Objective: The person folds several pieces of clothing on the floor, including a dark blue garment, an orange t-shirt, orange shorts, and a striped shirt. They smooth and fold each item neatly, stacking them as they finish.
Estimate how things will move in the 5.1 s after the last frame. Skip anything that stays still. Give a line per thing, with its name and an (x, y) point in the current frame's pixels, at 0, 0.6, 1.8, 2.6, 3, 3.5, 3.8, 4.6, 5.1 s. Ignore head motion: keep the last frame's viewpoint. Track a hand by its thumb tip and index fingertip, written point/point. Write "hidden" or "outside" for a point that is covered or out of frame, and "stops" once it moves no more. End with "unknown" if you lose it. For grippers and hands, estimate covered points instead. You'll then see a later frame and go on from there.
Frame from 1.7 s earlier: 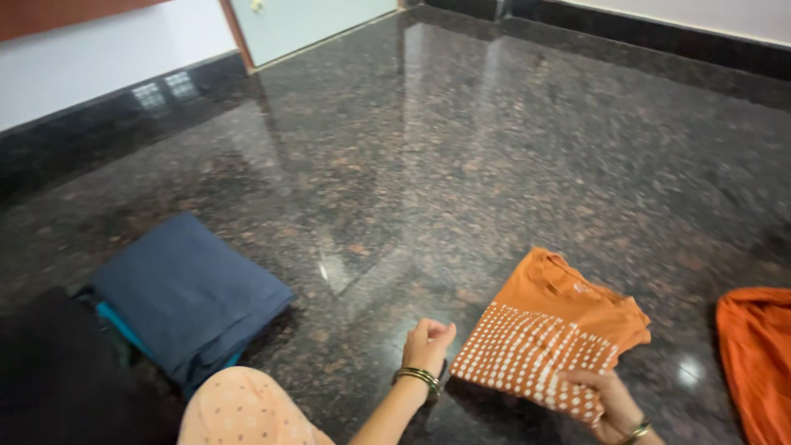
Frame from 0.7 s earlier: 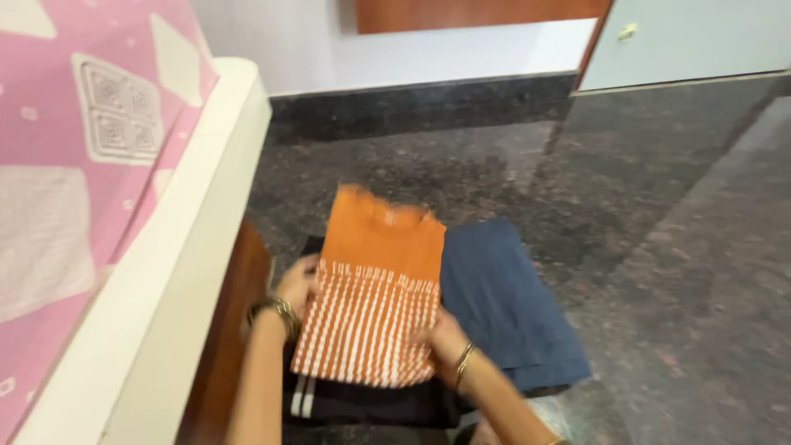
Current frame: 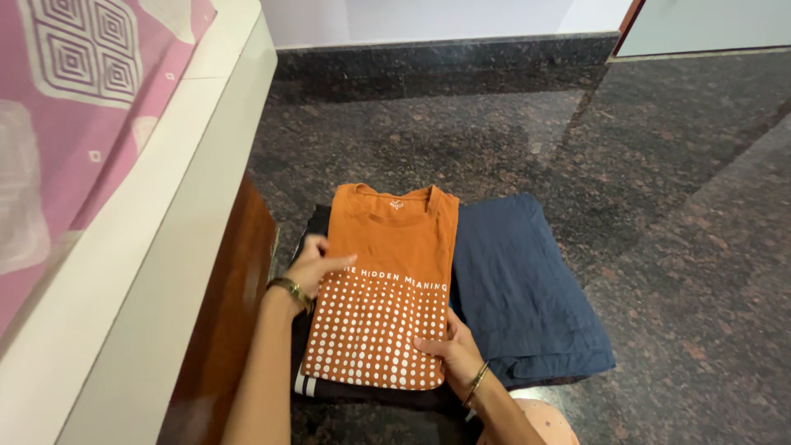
orange t-shirt with white dots: (384, 287) (363, 269) hidden hidden hidden hidden hidden hidden hidden
left hand: (352, 265)/(330, 246) (325, 257)/(331, 197) outside outside unknown
right hand: (417, 340)/(421, 307) (403, 312)/(419, 256) outside outside outside unknown

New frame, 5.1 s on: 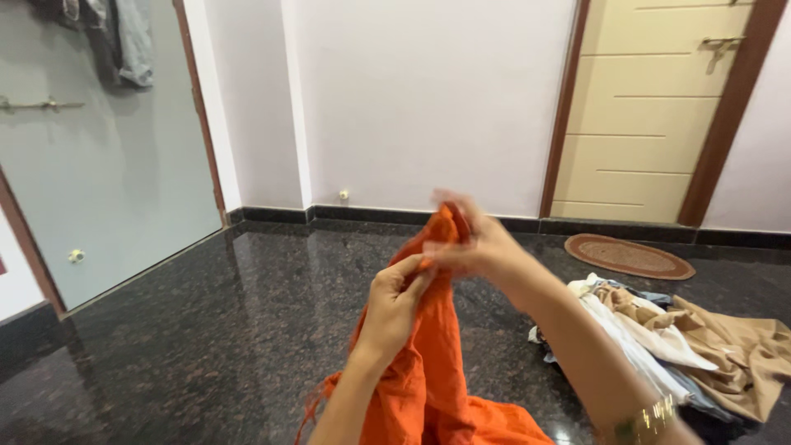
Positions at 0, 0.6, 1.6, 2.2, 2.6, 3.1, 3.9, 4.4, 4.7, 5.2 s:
orange drawstring pants: (426, 365) (464, 410) outside outside outside (390, 390) (401, 422) (400, 426) (408, 426) (409, 364)
left hand: (433, 271)/(443, 258) (403, 382)/(409, 381) (406, 418)/(400, 402) (416, 395)/(428, 390) (371, 351)/(380, 332) (234, 343)/(239, 325) (278, 356)/(272, 344) (276, 367)/(278, 358) (271, 382)/(270, 377) (238, 290)/(238, 282)
right hand: (443, 242)/(445, 218) (545, 344)/(572, 314) outside/(446, 413) (434, 429)/(434, 419) (460, 414)/(456, 425) (555, 317)/(566, 307) (585, 360)/(582, 352) (606, 349)/(599, 335) (605, 346)/(598, 331) (611, 270)/(614, 269)

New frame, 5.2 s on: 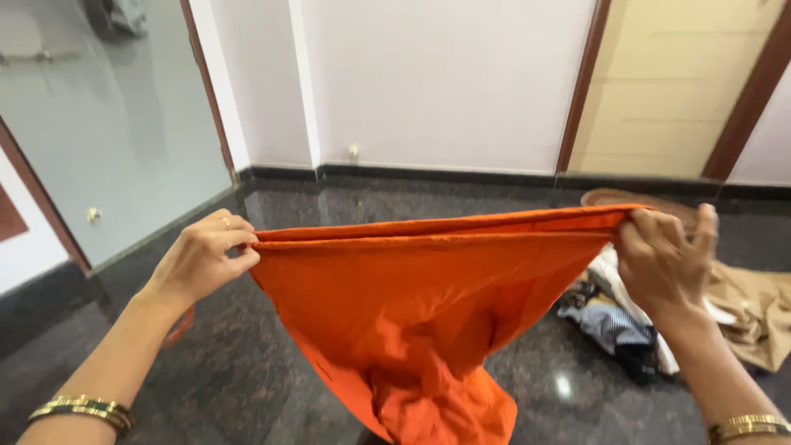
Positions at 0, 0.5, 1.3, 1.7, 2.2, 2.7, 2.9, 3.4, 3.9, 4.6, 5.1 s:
orange drawstring pants: (420, 321) (419, 201) (436, 199) (429, 193) (450, 305) (441, 334) (452, 397) (415, 363) (397, 363) (395, 367) (393, 356)
left hand: (252, 251)/(251, 243) (214, 55)/(211, 62) (245, 78)/(243, 90) (193, 50)/(199, 48) (254, 218)/(260, 217) (287, 356)/(296, 349) (272, 383)/(279, 378) (386, 387)/(385, 383) (439, 428)/(419, 416) outside (360, 388)/(372, 377)
right hand: (621, 229)/(625, 228) (670, 68)/(649, 39) (656, 99)/(653, 96) (705, 41)/(721, 41) (602, 232)/(610, 234) (607, 368)/(606, 351) (607, 384)/(604, 373) (498, 397)/(514, 390) (440, 439)/(443, 415) (469, 402)/(472, 385) (481, 376)/(468, 359)

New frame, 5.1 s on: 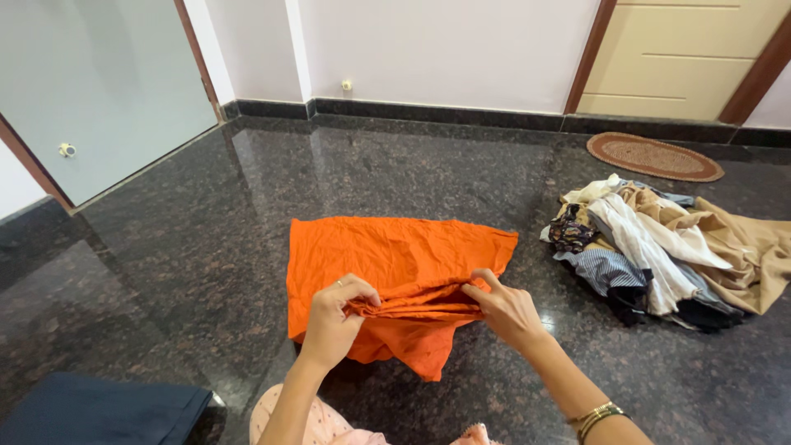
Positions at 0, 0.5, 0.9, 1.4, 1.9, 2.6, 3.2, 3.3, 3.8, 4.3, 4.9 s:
orange drawstring pants: (395, 284) (399, 287) (393, 281) (420, 143) outside outside outside outside outside outside (608, 18)
left hand: (362, 314)/(374, 303) (363, 325)/(379, 315) (348, 311)/(359, 298) (306, 7)/outside outside outside outside outside outside (527, 93)/(537, 72) (571, 106)/(541, 71)
right hand: (483, 304)/(471, 288) (483, 307)/(480, 300) (487, 253)/(493, 253) outside outside outside outside outside outside outside outside

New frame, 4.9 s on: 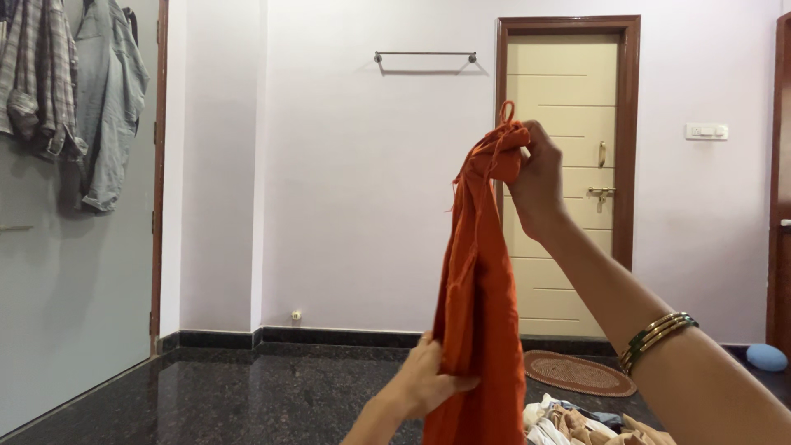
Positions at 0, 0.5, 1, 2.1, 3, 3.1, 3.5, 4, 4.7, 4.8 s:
orange drawstring pants: (478, 315) (406, 324) (431, 333) (453, 317) (367, 346) (349, 351) outside outside outside outside
left hand: (472, 369)/(449, 337) (367, 322)/(369, 313) (353, 318)/(350, 327) (425, 385)/(430, 373) (270, 351)/(277, 350) (255, 340)/(251, 356) outside outside outside outside
right hand: (488, 157)/(502, 146) (496, 153)/(511, 148) (523, 139)/(528, 130) (484, 118)/(466, 106) (548, 247)/(546, 248) (539, 270)/(536, 271) outside outside outside outside

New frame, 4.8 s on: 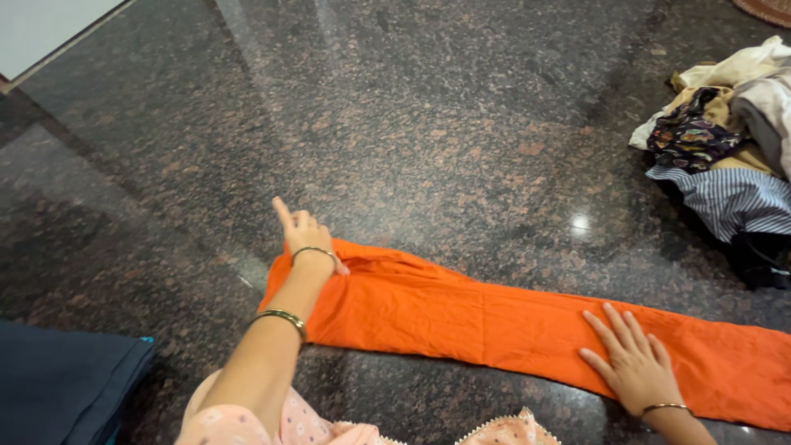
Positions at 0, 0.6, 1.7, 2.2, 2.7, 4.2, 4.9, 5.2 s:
orange drawstring pants: (507, 328) (504, 317) (450, 299) (470, 317) (493, 336) (469, 314) (491, 316) (485, 307)
left hand: (340, 275)/(314, 231) (327, 289)/(324, 261) (301, 275)/(297, 265) (277, 275)/(292, 269) (372, 316)/(364, 297) (300, 265)/(290, 248) (319, 253)/(320, 250) (328, 260)/(321, 232)
right hand: (587, 358)/(588, 311) (598, 352)/(602, 310) (331, 263)/(334, 248) (330, 322)/(327, 309) (339, 370)/(333, 361) (411, 262)/(412, 247) (449, 284)/(459, 274) (441, 276)/(443, 261)

